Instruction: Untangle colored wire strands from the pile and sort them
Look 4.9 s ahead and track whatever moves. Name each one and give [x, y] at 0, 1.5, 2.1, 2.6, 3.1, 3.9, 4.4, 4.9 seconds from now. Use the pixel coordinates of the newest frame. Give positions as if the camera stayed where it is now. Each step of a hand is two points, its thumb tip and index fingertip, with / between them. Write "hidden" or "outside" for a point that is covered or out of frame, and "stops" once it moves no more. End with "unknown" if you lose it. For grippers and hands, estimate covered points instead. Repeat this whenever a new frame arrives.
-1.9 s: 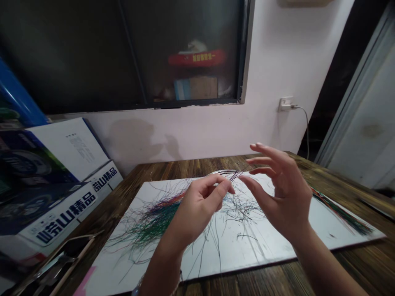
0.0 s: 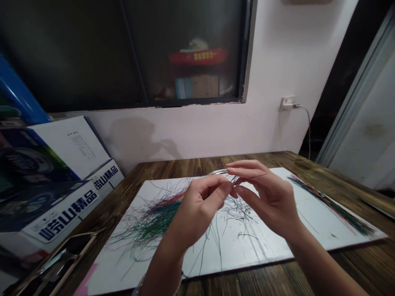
bundle of purple wire strands: [233, 183] [236, 190] [234, 181] [232, 179] [244, 185] [263, 201] [265, 206] [263, 206]
red-handled scissors: [384, 214] [384, 214] [384, 214] outside outside [299, 239] [306, 244] [294, 245]
left hand: [233, 182]/[234, 201] [238, 193]/[240, 211] [241, 185]/[236, 188] [234, 183]/[232, 182] [247, 187]/[244, 190] [263, 202]/[267, 215] [266, 207]/[276, 223] [266, 205]/[268, 233]
right hand: [237, 190]/[231, 172] [242, 192]/[253, 178] [258, 185]/[258, 165] outside outside [308, 289]/[272, 246] outside/[277, 249] outside/[277, 257]

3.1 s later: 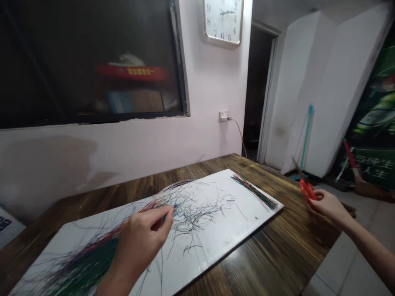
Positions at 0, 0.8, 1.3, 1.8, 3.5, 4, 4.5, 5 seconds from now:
bundle of purple wire strands: [172, 210] [176, 227] [176, 232] [174, 232] [113, 230] [12, 256] [60, 246] [86, 238]
red-handled scissors: [304, 183] [203, 255] [198, 261] [205, 260] [254, 221] stops
left hand: [172, 212]/[174, 214] [172, 230]/[180, 239] [174, 234]/[185, 246] [175, 232]/[176, 262] [121, 223]/[135, 224] [11, 232]/outside [53, 217]/[36, 232] [71, 209]/[62, 223]
right hand: [300, 196]/[309, 201] outside/[193, 268] outside/[190, 272] outside/[200, 276] [258, 190]/[257, 191] [89, 280]/[81, 262] [106, 253]/[92, 285] [116, 251]/[112, 272]

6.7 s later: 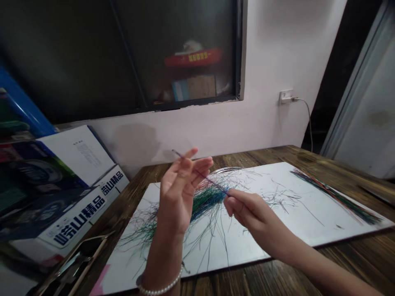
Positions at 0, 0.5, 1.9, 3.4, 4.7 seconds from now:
bundle of purple wire strands: [204, 175] [211, 170] [214, 176] [200, 169] [213, 179]
left hand: [189, 160]/[197, 153] [213, 172]/[214, 169] [217, 172]/[208, 175] [211, 170]/[211, 171] [233, 180]/[227, 206]
right hand: [228, 200]/[234, 218] [226, 198]/[237, 220] [224, 205]/[235, 224] [233, 210]/[228, 223] [243, 195]/[236, 205]

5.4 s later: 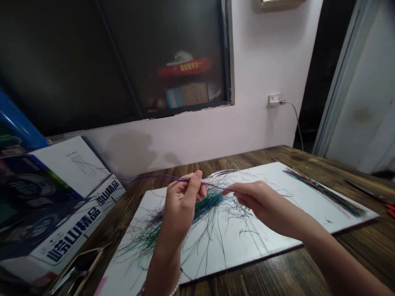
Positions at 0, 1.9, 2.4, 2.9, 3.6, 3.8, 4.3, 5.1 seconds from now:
bundle of purple wire strands: [194, 180] [188, 177] [184, 177] [180, 181] [185, 183] [185, 183] [188, 182] [232, 186]
red-handled scissors: [383, 203] hidden [283, 225] [272, 226] [254, 228] [255, 228] [257, 229] [281, 253]
left hand: [200, 174]/[203, 198] [189, 171]/[187, 198] [189, 171]/[188, 194] [191, 172]/[191, 194] [210, 176]/[212, 199] [210, 175]/[214, 199] [212, 176]/[222, 191] [250, 197]/[256, 213]

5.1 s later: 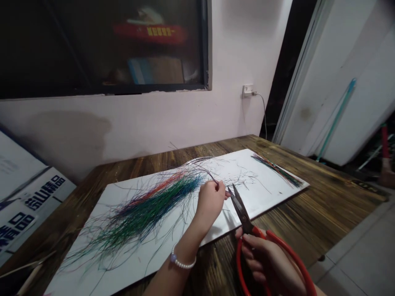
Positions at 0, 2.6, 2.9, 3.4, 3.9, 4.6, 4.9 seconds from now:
bundle of purple wire strands: [207, 173] [216, 196] [221, 201] [227, 197] [227, 185] [224, 182] [226, 169]
red-handled scissors: [248, 227] [314, 175] [313, 174] stops
left hand: [223, 182]/[228, 196] [222, 222]/[218, 248] [236, 229]/[235, 261] [265, 240]/[220, 255] [235, 222]/[239, 249] [234, 217]/[226, 235] [237, 200]/[228, 186]
right hand: [241, 236]/[240, 239] [318, 170]/[326, 170] [271, 149]/[255, 155] [233, 207]/[224, 195] [227, 177]/[230, 173] [221, 176]/[230, 171] [222, 174]/[231, 169]

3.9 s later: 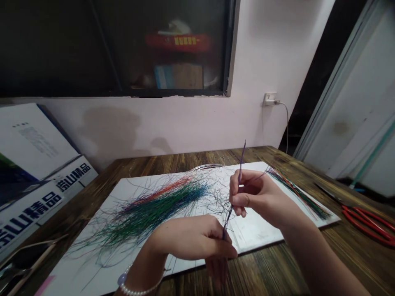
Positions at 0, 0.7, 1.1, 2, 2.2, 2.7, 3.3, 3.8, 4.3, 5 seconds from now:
bundle of purple wire strands: [231, 207] [230, 202] [234, 187] [238, 181] [238, 182] [244, 184] [198, 163] [200, 161] [201, 163] [215, 170]
short thin wire piece: hidden hidden hidden hidden hidden hidden hidden hidden [224, 217] [226, 185]
left hand: [237, 253]/[237, 293] [236, 245]/[223, 266] [242, 228]/[233, 206] [231, 196]/[234, 211] [231, 195]/[234, 211] [235, 197]/[240, 210] [197, 172]/[203, 179] [199, 173]/[204, 181] [199, 174]/[204, 182] [212, 181]/[208, 188]
right hand: [232, 200]/[237, 195] [226, 196]/[238, 192] [228, 195]/[239, 189] [238, 182]/[235, 179] [240, 175]/[238, 178] [250, 176]/[248, 174] [235, 217]/[227, 215] [222, 222]/[224, 218] [231, 217]/[224, 214] [237, 193]/[232, 202]

